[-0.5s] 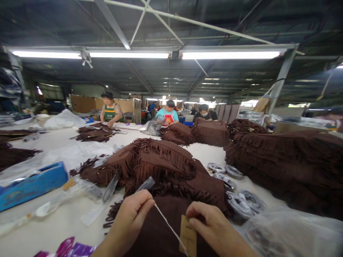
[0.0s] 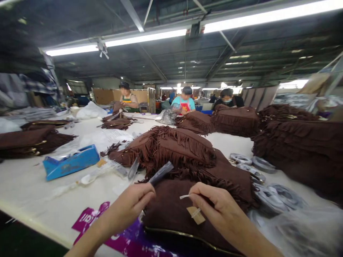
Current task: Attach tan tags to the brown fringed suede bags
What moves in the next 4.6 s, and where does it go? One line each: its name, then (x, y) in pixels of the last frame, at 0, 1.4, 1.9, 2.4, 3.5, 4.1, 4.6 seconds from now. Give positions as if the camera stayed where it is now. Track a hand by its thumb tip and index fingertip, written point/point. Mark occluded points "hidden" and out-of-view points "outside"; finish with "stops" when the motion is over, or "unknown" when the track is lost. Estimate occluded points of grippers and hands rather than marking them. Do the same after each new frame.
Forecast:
brown fringed suede bag: (185, 216) (185, 216) (161, 178) (160, 179) (161, 181) (158, 183) (164, 180)
left hand: (154, 193)/(151, 207) (132, 202)/(137, 198) (131, 205)/(144, 200) (133, 205)/(139, 204) (132, 205)/(138, 200) (131, 200)/(136, 194) (135, 191)/(138, 194)

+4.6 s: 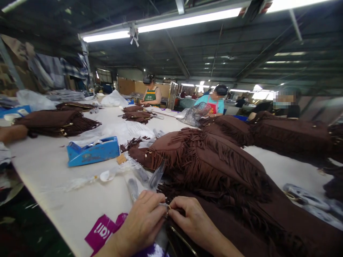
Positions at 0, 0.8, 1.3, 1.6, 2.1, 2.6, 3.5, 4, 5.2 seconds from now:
tan tag with white string: hidden hidden hidden hidden hidden hidden (167, 210) (143, 181) (152, 206)
brown fringed suede bag: (222, 225) (215, 221) (213, 221) (214, 223) (217, 223) (217, 223) (219, 234) outside (221, 222)
left hand: (163, 214)/(165, 218) (150, 198)/(153, 205) (163, 204)/(160, 213) (163, 204)/(161, 212) (161, 203)/(155, 209) (157, 201)/(153, 204) (165, 209)/(162, 208) (139, 179)/(133, 168) outside
right hand: (172, 212)/(170, 220) (160, 209)/(159, 215) (162, 199)/(162, 208) (162, 197)/(163, 207) (166, 205)/(166, 208) (184, 208)/(179, 216) (178, 201)/(177, 207) outside/(190, 228) unknown

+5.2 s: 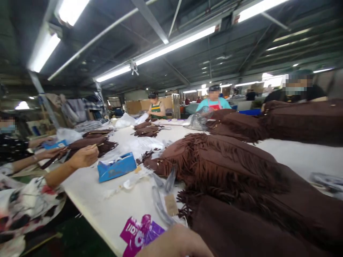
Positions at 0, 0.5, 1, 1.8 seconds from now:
bundle of white plastic tag fasteners: (131, 183) (134, 182) (154, 180) (171, 188)
left hand: (206, 255)/outside (129, 181)/(132, 183) (140, 180)/(145, 180) (159, 188)/(163, 188)

